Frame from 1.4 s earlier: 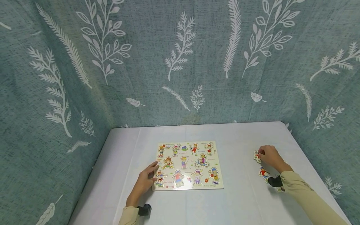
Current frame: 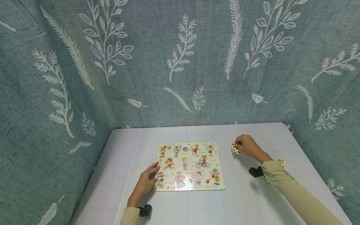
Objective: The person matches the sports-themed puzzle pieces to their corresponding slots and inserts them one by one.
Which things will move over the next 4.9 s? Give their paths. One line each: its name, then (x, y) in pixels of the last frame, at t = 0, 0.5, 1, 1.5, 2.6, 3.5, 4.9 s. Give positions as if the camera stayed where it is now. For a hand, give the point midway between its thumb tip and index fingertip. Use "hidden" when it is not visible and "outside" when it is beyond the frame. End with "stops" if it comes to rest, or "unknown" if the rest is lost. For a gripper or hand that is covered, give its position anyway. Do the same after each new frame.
soccer player puzzle piece in red: (236, 147) (227, 145) (219, 146) (212, 146) (201, 147) (195, 151) (195, 150)
right hand: (231, 145) (221, 143) (214, 143) (206, 143) (196, 144) (190, 148) (192, 146)

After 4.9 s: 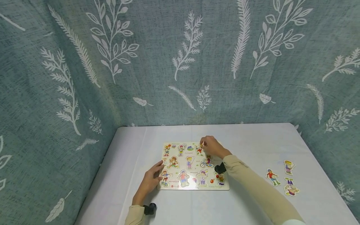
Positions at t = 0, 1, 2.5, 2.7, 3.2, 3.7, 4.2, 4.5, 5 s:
skater puzzle piece with red shirt and blue trousers: (273, 177) (273, 177) (273, 177) (273, 177) (273, 177) (272, 176) (264, 173) (260, 170) (251, 166)
right hand: (197, 145) (209, 145) (256, 165) (260, 168) (266, 177) (264, 176) (257, 171) (252, 168) (244, 164)

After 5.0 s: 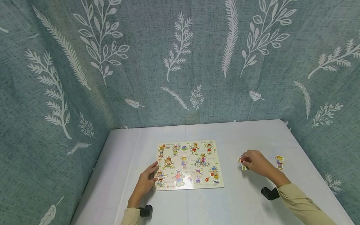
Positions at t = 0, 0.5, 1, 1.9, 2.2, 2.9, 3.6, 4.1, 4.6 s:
skater puzzle piece with red shirt and blue trousers: (244, 163) (231, 161) (219, 161) (198, 168) (191, 172) (181, 176) stops
right hand: (237, 162) (224, 159) (212, 159) (190, 165) (185, 169) (176, 173) (173, 178) (174, 178) (177, 173)

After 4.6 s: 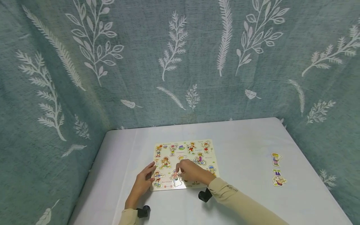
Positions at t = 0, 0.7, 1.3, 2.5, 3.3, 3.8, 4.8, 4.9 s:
blond athlete puzzle piece with purple top: (276, 159) (276, 159) (276, 159) (276, 159) (276, 159) (276, 159) (255, 152) (252, 152)
right hand: (174, 172) (184, 167) (194, 164) (242, 155) (265, 153) (268, 157) (248, 151) (245, 151)

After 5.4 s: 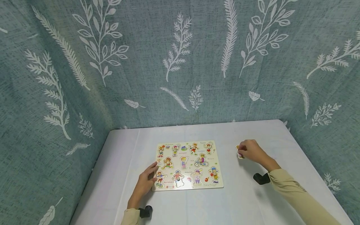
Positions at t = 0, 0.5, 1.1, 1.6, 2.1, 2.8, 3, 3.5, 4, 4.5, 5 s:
blond athlete puzzle piece with purple top: (240, 152) (228, 151) (208, 150) (195, 153) (184, 158) (184, 162) stops
right hand: (233, 151) (220, 149) (201, 149) (188, 152) (178, 159) (180, 161) (179, 162) (178, 162) (187, 157) (198, 156) (209, 158)

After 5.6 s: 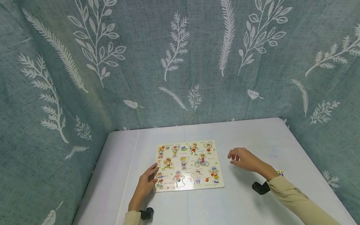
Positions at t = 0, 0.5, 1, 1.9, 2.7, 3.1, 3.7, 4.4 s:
athlete puzzle piece with white top and purple trousers: (281, 174) (281, 174) (281, 174) (282, 178) (260, 168) (246, 167) (226, 166) (202, 170)
right hand: (224, 160) (236, 164) (253, 169) (277, 179) (255, 172) (241, 169) (219, 166) (197, 170)

